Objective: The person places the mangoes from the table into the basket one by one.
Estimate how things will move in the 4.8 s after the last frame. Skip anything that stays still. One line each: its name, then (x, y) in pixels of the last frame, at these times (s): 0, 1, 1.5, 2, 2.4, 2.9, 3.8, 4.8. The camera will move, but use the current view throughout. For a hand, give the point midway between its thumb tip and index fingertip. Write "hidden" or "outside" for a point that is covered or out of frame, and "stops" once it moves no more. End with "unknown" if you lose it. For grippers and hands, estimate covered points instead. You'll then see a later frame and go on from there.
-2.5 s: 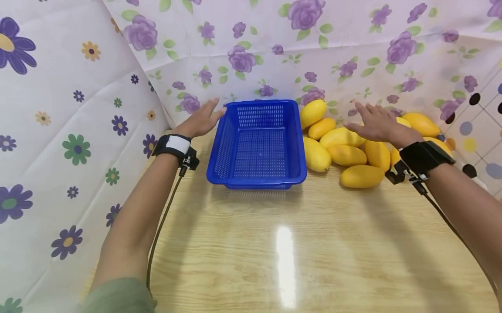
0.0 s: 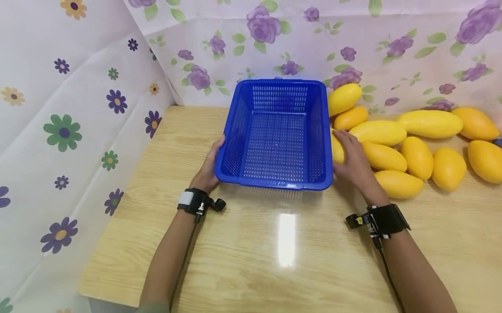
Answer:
yellow mango: (336, 150) (341, 127) (294, 153) (272, 160) (270, 167) (267, 174) stops
right hand: (325, 146) (337, 129) (292, 153) (271, 159) (268, 165) (263, 170) (266, 170) (268, 162)

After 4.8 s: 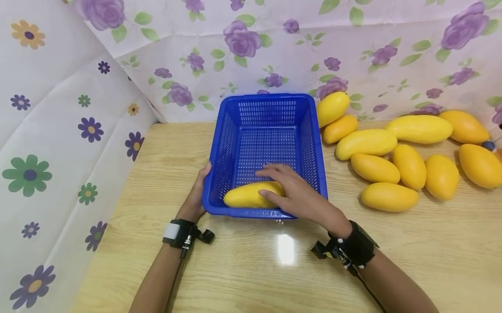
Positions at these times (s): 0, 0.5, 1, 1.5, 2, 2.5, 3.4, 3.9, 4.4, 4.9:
right hand: (255, 183) (258, 179) (270, 173) (286, 160) (301, 149) (322, 136) (358, 120) (368, 119) (368, 126) (362, 135)

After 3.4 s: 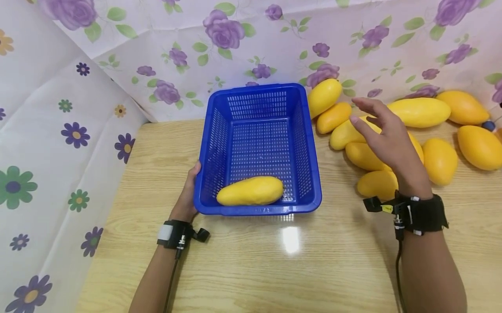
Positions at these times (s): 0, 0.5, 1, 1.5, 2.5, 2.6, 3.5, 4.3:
yellow mango: (356, 131) (356, 131) (356, 131) (356, 132) (359, 129) (359, 130) (361, 122) (349, 117)
right hand: (348, 110) (360, 107) (361, 114) (356, 124) (360, 129) (359, 129) (365, 122) (355, 116)

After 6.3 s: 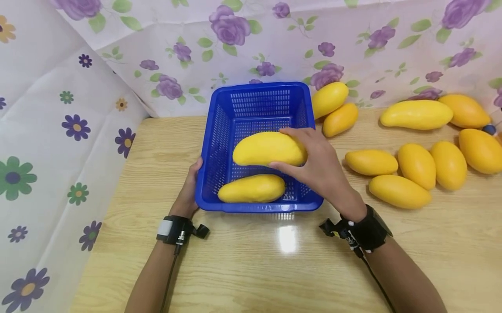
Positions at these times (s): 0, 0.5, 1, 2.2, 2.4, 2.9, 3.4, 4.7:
yellow mango: (270, 150) (259, 154) stops
right hand: (274, 148) (264, 155) (266, 157) (263, 154) (264, 152) (272, 142) (289, 125) (343, 91)

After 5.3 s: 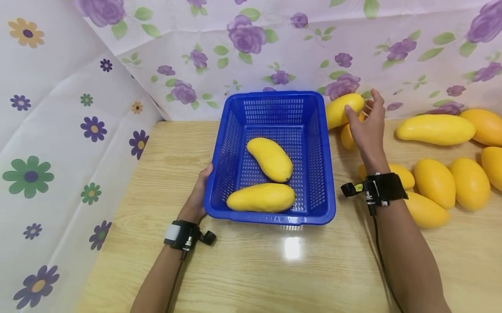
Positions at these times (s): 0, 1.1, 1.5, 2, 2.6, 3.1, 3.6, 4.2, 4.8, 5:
yellow mango: (344, 110) (345, 112) (344, 111) (347, 111) (351, 112) (353, 113) (360, 109) (361, 109) (378, 107) (371, 104)
right hand: (355, 99) (344, 102) (343, 102) (344, 100) (350, 103) (352, 102) (361, 96) (360, 92) (373, 85) (367, 85)

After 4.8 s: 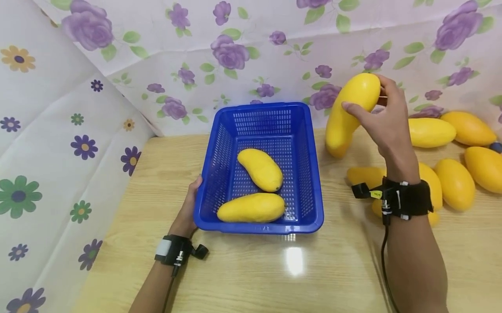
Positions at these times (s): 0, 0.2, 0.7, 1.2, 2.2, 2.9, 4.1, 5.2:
yellow mango: (351, 113) (345, 111) (339, 113) (335, 114) (308, 130) (294, 152) (288, 186) (290, 186)
right hand: (351, 93) (346, 94) (339, 95) (336, 95) (302, 111) (284, 134) (279, 170) (279, 164)

